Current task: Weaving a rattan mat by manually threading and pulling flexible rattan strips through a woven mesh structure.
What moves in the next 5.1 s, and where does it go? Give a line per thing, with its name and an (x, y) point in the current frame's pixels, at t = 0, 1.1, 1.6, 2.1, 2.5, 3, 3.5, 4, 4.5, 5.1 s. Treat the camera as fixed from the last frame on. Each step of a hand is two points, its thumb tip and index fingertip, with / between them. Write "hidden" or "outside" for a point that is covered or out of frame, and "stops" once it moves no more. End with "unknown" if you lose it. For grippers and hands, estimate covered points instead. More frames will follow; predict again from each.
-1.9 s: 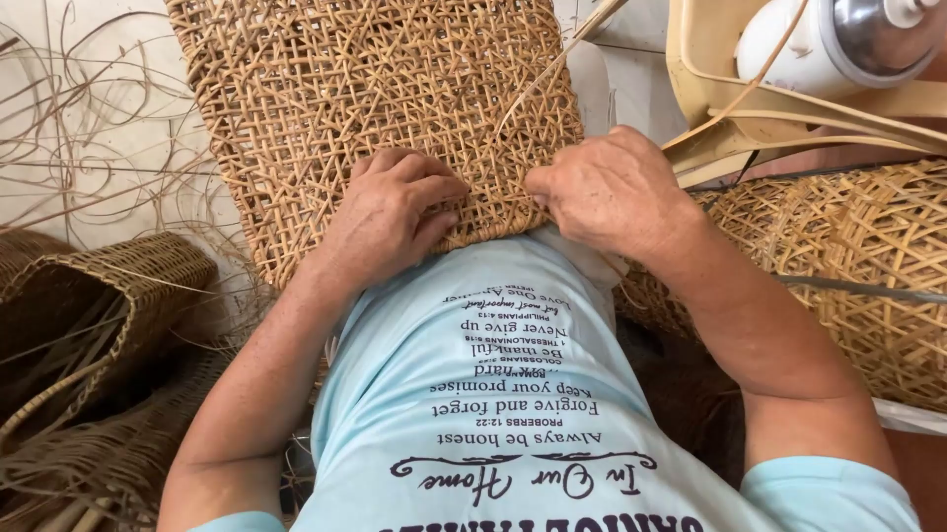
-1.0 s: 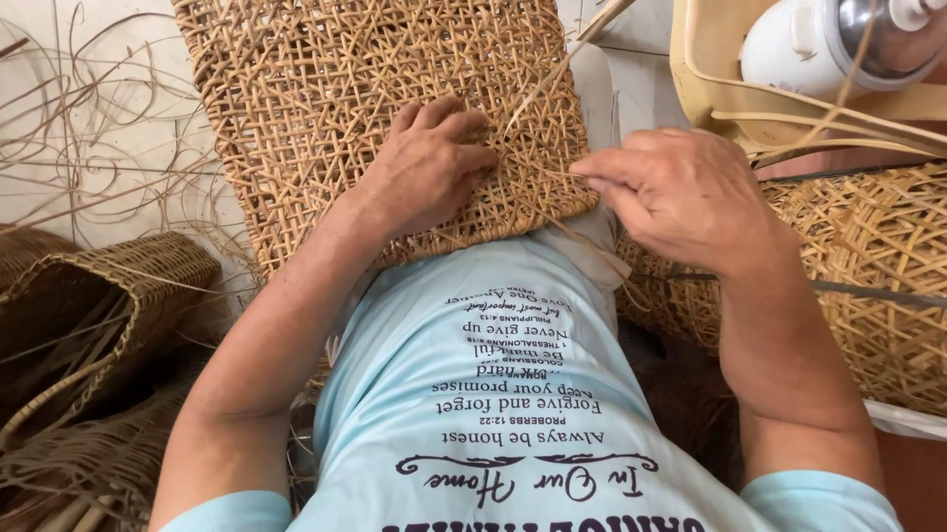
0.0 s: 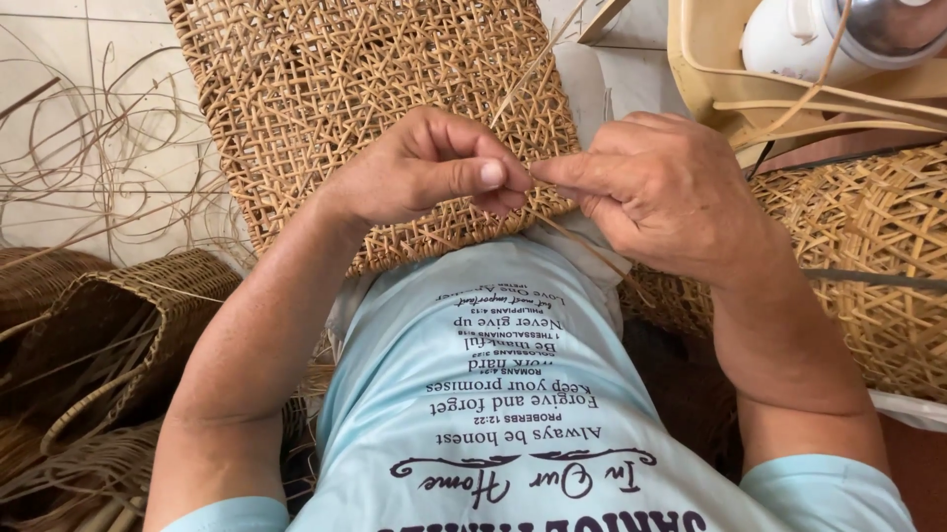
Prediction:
long thin rattan strip: (811, 92) (731, 137) (657, 129) (571, 70) (645, 104) (711, 126) (702, 125) (688, 126) (649, 106) (542, 70)
left hand: (501, 178)/(524, 183) (495, 210)/(512, 212) (448, 174)/(453, 159) (444, 192)/(457, 172) (469, 171)/(482, 184) (482, 183)/(502, 201) (496, 194)/(503, 199) (495, 191)/(499, 195) (471, 190)/(474, 188) (454, 245)/(460, 221)
right hand: (569, 183)/(538, 175) (585, 211)/(573, 195) (560, 197)/(544, 204) (520, 157)/(513, 177) (559, 161)/(542, 168) (574, 191)/(556, 192) (576, 181)/(556, 190) (565, 186)/(548, 195) (568, 164)/(553, 176) (512, 131)/(510, 151)

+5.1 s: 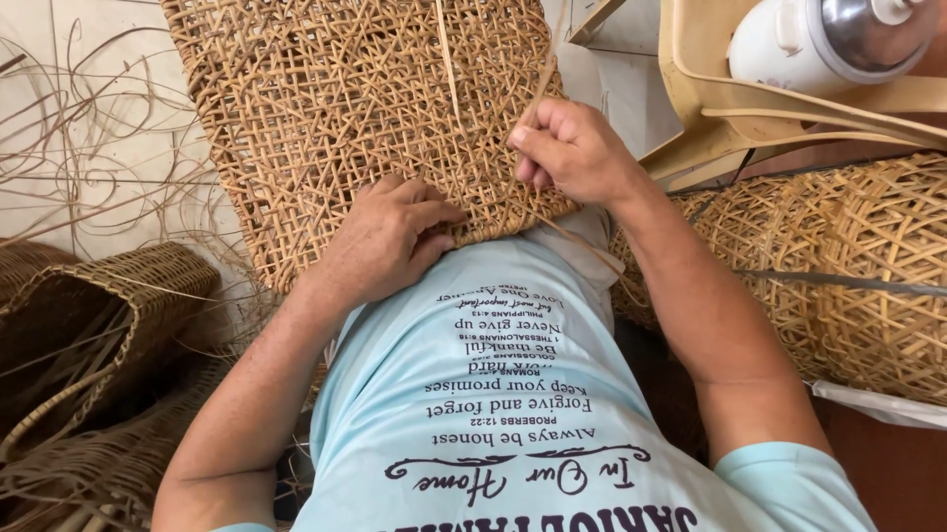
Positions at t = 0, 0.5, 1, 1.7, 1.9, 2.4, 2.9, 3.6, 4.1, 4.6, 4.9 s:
long thin rattan strip: (549, 71) (515, 47) (544, 83) (598, 121) (626, 123) (524, 130) (549, 115) (440, 207) (394, 225) (429, 100) (437, 89)
left hand: (454, 244)/(460, 220) (454, 242)/(462, 213) (454, 246)/(459, 216) (479, 207)/(485, 188) (481, 212)/(484, 190) (479, 214)/(481, 194) (482, 184)/(470, 183) (461, 173)/(450, 164) (465, 167)/(454, 161) (471, 159)/(464, 153) (468, 157)/(458, 151)
right hand: (517, 131)/(513, 151) (490, 123)/(494, 145) (506, 172)/(496, 181) (512, 238)/(505, 235) (512, 239)/(504, 238) (511, 258)/(514, 257) (514, 233)/(511, 234) (498, 216)/(482, 164) (480, 209)/(485, 177) (481, 204)/(492, 193) (481, 203)/(500, 198)

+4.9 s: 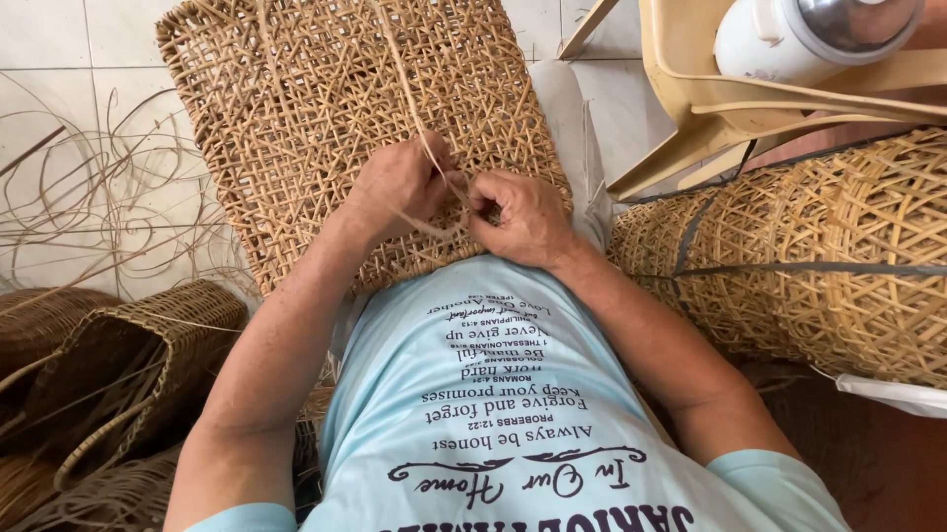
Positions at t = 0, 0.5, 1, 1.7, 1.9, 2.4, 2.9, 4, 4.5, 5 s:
long thin rattan strip: (414, 118) (714, 256) (555, 260) (557, 200) (545, 179) (450, 296) (503, 285) (484, 169) (224, 82) (200, 255)
left hand: (450, 177)/(440, 172) (459, 178)/(443, 171) (386, 97)/(375, 103) (439, 143)/(436, 112) (446, 173)/(435, 184) (320, 105)/(337, 113) (275, 75)/(275, 80) (421, 173)/(435, 166) outside/(93, 15) (414, 154)/(429, 166)
right hand: (466, 219)/(483, 213) (462, 227)/(491, 226) (471, 227)/(497, 229) (475, 224)/(493, 230) (478, 222)/(494, 228) (476, 223)/(497, 226) (478, 232)/(482, 235) (473, 220)/(477, 220) (475, 216)/(477, 221) (465, 220)/(465, 215)

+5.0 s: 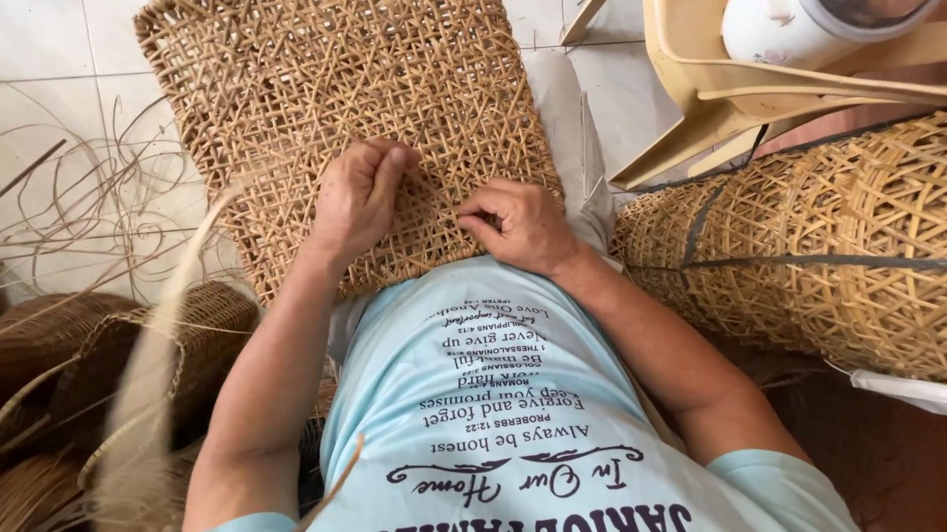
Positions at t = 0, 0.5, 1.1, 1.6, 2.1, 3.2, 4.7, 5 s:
long thin rattan strip: (185, 266) (201, 85) (78, 213) (74, 257) (116, 249) (85, 274) (122, 112) (122, 178)
left hand: (399, 155)/(416, 167) (312, 106)/(337, 118) (345, 117)/(364, 137) (358, 130)/(360, 125) (354, 135)/(352, 116) (347, 131)/(352, 120) outside unknown
right hand: (457, 220)/(457, 215) (468, 214)/(462, 205) (523, 242)/(546, 261) (535, 242)/(558, 250) (532, 94)/(556, 38) outside (231, 174)/(207, 154) (326, 227)/(320, 243)

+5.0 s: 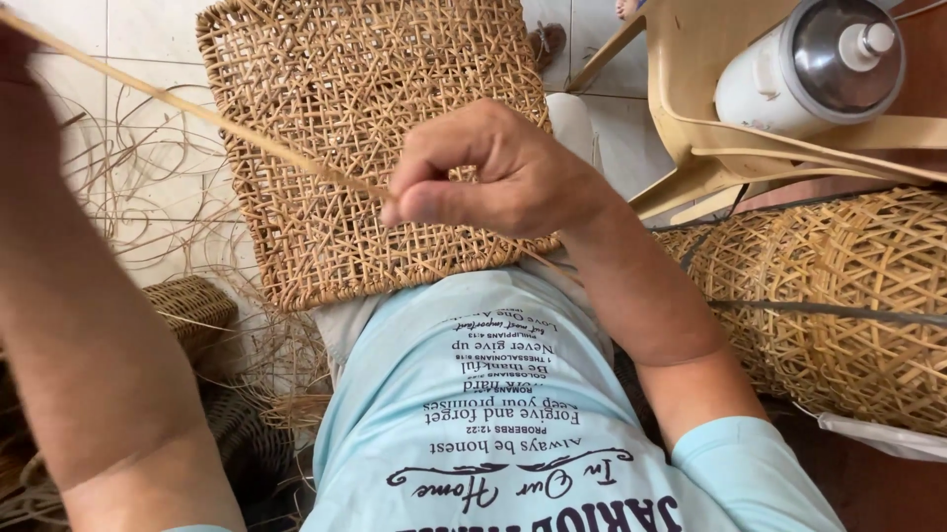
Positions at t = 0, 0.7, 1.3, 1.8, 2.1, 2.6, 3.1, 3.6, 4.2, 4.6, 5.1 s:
long thin rattan strip: (237, 130) (534, 221) (625, 238) (653, 189) (706, 152) (700, 143) (583, 117) (551, 146) (606, 357) (596, 349) (612, 360)
right hand: (404, 201)/(390, 217) (441, 171)/(437, 162) (481, 184)/(482, 214) (481, 175)/(455, 163) (528, 158)/(496, 157) (512, 158)/(502, 182) (465, 150)/(469, 180) (456, 172)/(457, 193) (477, 261)/(479, 265) stops

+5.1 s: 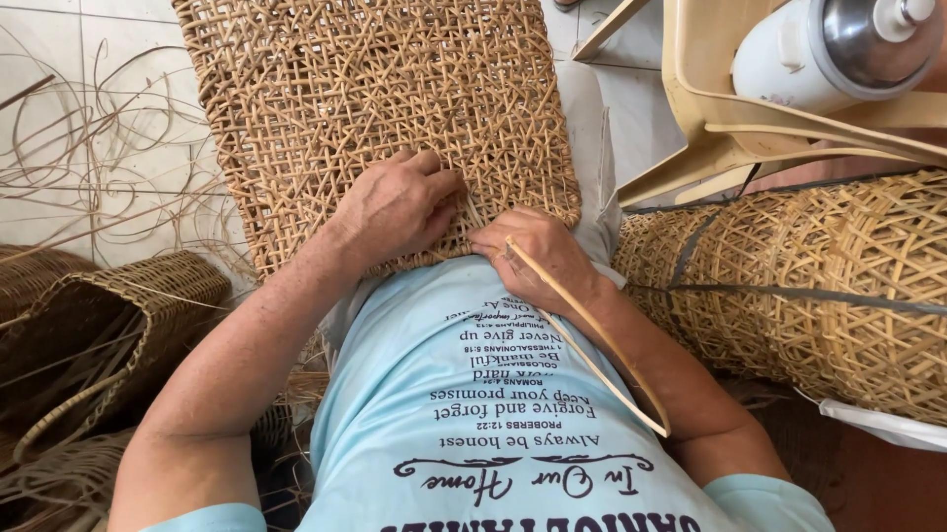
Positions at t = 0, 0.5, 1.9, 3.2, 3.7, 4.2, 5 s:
long thin rattan strip: (614, 352) (631, 342) (670, 319) (707, 316) (753, 121) (688, 109) (639, 331)
left hand: (452, 213)/(451, 194) (447, 213)/(457, 193) (432, 199)/(440, 183) (447, 176)/(467, 169) (521, 326)/(528, 266) (527, 328)/(542, 271) (514, 324)/(534, 288)
right hand: (477, 242)/(473, 247) (476, 243)/(470, 241) (489, 233)/(486, 235) (515, 228)/(497, 214) (506, 162)/(495, 177) (466, 131)/(470, 157) (480, 226)/(465, 215)

